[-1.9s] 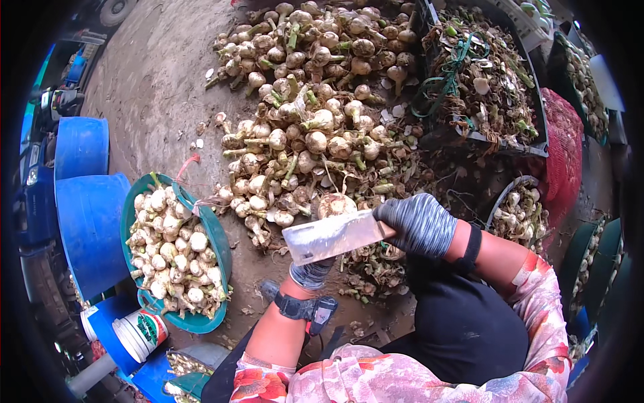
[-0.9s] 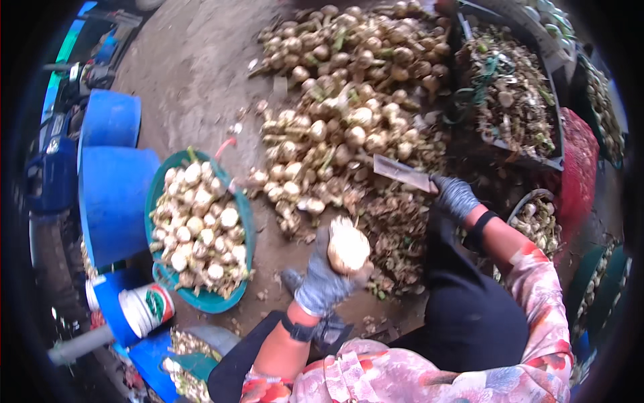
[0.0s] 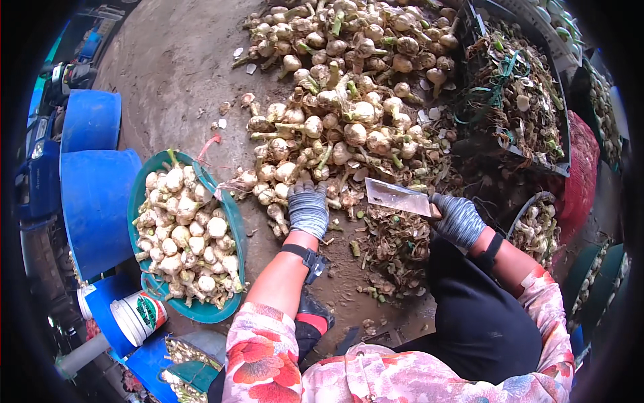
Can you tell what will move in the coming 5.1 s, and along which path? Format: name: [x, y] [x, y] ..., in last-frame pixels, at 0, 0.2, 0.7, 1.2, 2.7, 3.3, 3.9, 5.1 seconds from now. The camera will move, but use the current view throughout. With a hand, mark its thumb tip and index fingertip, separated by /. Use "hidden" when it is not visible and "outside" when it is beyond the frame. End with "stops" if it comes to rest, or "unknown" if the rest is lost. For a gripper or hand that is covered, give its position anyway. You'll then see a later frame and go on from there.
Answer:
cleaver with wooden handle: [399, 198] [389, 206] [379, 223] [392, 206] [367, 259] [376, 250] [383, 255] [401, 206]
garlic bulb: hidden [298, 197] [328, 209] [376, 230] [366, 231] [366, 231] [374, 238] hidden
left hand: [323, 203]/[319, 183] [317, 214]/[308, 199] [363, 236]/[361, 216] [363, 212]/[374, 211] [365, 251]/[366, 226] [373, 244]/[370, 221] [377, 244]/[385, 228] [301, 182]/[291, 171]
right hand: [429, 217]/[429, 204] [424, 218]/[425, 209] [416, 227]/[414, 218] [399, 217]/[407, 207] [415, 237]/[407, 231] [426, 240]/[417, 230] [423, 235]/[419, 228] [437, 219]/[437, 208]

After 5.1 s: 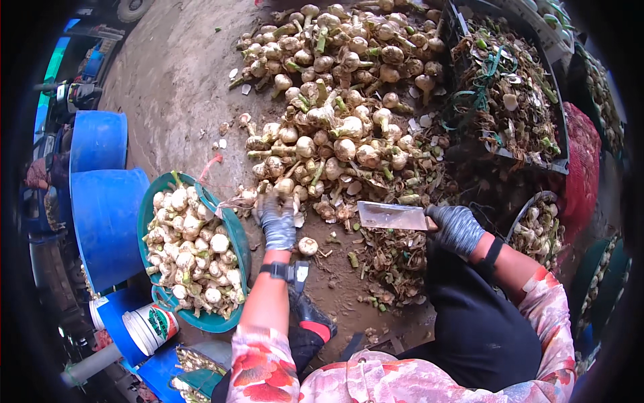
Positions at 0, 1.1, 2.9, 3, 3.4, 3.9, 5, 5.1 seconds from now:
cleaver with wooden handle: [392, 217] [390, 160] [409, 178] [410, 180] [424, 193] [345, 244] [357, 237] [345, 271]
garlic bulb: [284, 187] [354, 222] hidden hidden hidden hidden hidden hidden
garlic bulb: hidden hidden hidden hidden hidden [309, 222] [337, 259] [345, 238]
left hand: [296, 199]/[286, 188] [353, 249]/[357, 218] [234, 229]/[238, 220] [270, 206]/[270, 203] [305, 179]/[293, 191] [315, 246]/[326, 228] [362, 264]/[335, 228] [358, 261]/[342, 227]
right hand: [430, 228]/[429, 217] [387, 218]/[391, 218] [439, 201]/[434, 186] [440, 205]/[434, 189] [442, 204]/[438, 204] [388, 242]/[388, 233] [409, 236]/[403, 222] [402, 259]/[392, 250]

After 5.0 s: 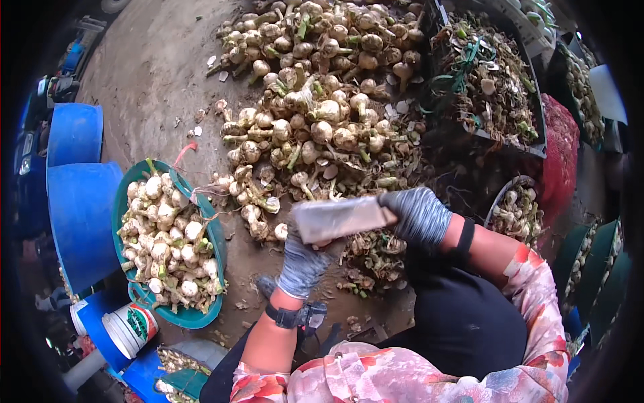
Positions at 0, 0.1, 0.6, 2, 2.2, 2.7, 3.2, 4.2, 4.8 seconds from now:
cleaver with wooden handle: [340, 219] [328, 252] [362, 210] [379, 186] [373, 183] [374, 198] [321, 239] [356, 239] [403, 168]
garlic bulb: [320, 240] [328, 219] [331, 229] hidden hidden hidden hidden hidden hidden
garlic bulb: [251, 213] [251, 213] [251, 213] [251, 213] [251, 213] [256, 219] [310, 214] [340, 224] [332, 261]
left hand: [346, 244]/[317, 209] [341, 241]/[324, 208] [357, 238]/[323, 210] [165, 248]/[150, 250] [198, 233]/[176, 230] [262, 219]/[244, 212] [317, 246]/[312, 218] [363, 242]/[345, 213] [356, 271]/[331, 240]
right hand: [393, 216]/[386, 203] [387, 240]/[376, 230] [395, 214]/[389, 203] [403, 210]/[410, 200] [398, 208]/[406, 198] [399, 220]/[403, 205] [370, 240]/[369, 225] [397, 228]/[393, 220] [426, 197]/[425, 183]

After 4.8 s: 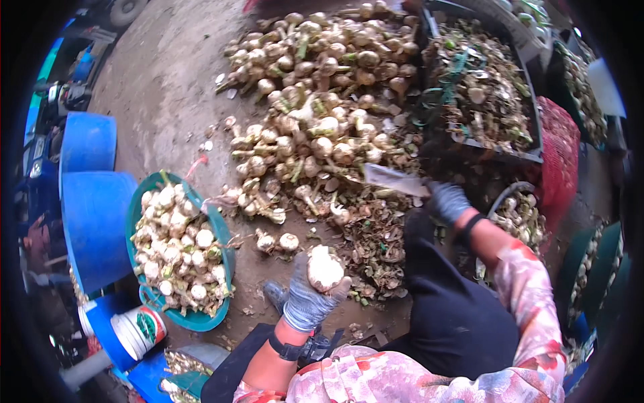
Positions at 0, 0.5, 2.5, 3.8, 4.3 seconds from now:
cleaver with wooden handle: [394, 180] [345, 189] [346, 240] [327, 261] [373, 196]
garlic bulb: [289, 242] [289, 242] [289, 242] [332, 232] [329, 241]
garlic bulb: [325, 269] [354, 233] [326, 237] hidden hidden
left hand: [347, 278]/[324, 249] [344, 236]/[337, 209] [351, 255]/[340, 228] [340, 260]/[330, 229] [353, 252]/[327, 225]
right hand: [417, 207]/[417, 194] [361, 241]/[357, 218] [389, 234]/[386, 225] [377, 251]/[372, 243] [401, 214]/[400, 201]

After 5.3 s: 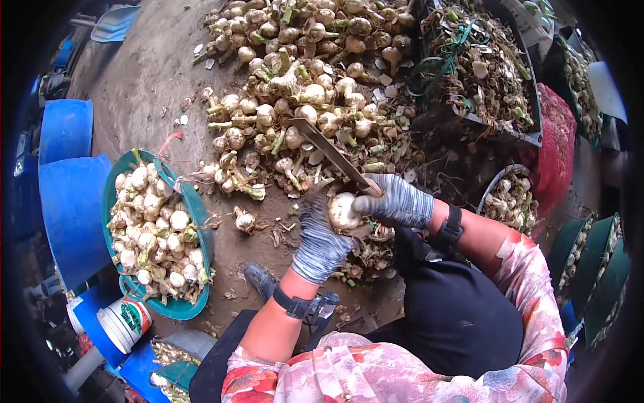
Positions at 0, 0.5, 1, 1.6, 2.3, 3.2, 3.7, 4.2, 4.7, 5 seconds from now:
cleaver with wooden handle: [332, 153] [326, 234] [363, 171] [353, 196] [335, 212] [345, 134] [324, 217] [331, 238] [383, 147] [376, 153]
garlic bulb: [344, 211] [247, 234] [173, 250] hidden hidden hidden hidden hidden hidden hidden
garlic bulb: [245, 221] [245, 221] [245, 221] [244, 219] hidden [332, 204] [324, 192] [329, 206] [153, 260] hidden
left hand: [368, 228]/[334, 184] [334, 224]/[332, 203] [144, 267]/[159, 239] [261, 212]/[248, 213] [334, 230]/[326, 207] [343, 229]/[320, 181] [326, 227]/[312, 197] [325, 231]/[333, 208] [139, 265]/[145, 241] [281, 179]/[266, 172]
right hand: [350, 208]/[356, 199] [377, 227]/[368, 208] [390, 198]/[396, 188] [385, 213]/[390, 198] [377, 219]/[374, 208] [346, 192]/[357, 200] [376, 221]/[373, 205] [382, 221]/[375, 213] [405, 176]/[407, 167] [400, 185]/[405, 175]

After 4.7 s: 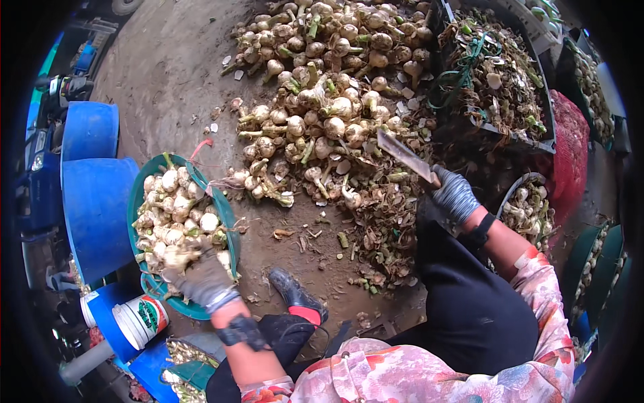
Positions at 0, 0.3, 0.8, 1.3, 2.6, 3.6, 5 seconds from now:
cleaver with wooden handle: [406, 156] [398, 162] [367, 196] [339, 235] [355, 222] [395, 188] [405, 174]
garlic bulb: [313, 174] [313, 174] [336, 176] [351, 199] hidden hidden hidden
garlic bulb: hidden hidden hidden hidden hidden [348, 199] [355, 218]
left hand: [165, 262]/[172, 240] [308, 186]/[293, 179] [338, 193]/[329, 175] [349, 219]/[340, 193] [368, 222]/[360, 202] [343, 205]/[351, 188] [372, 232]/[355, 205]
right hand: [426, 183]/[428, 175] [422, 192]/[426, 182] [404, 209]/[404, 196] [389, 231]/[388, 220] [394, 233]/[393, 208] [420, 214]/[423, 206] [418, 207]/[424, 194]

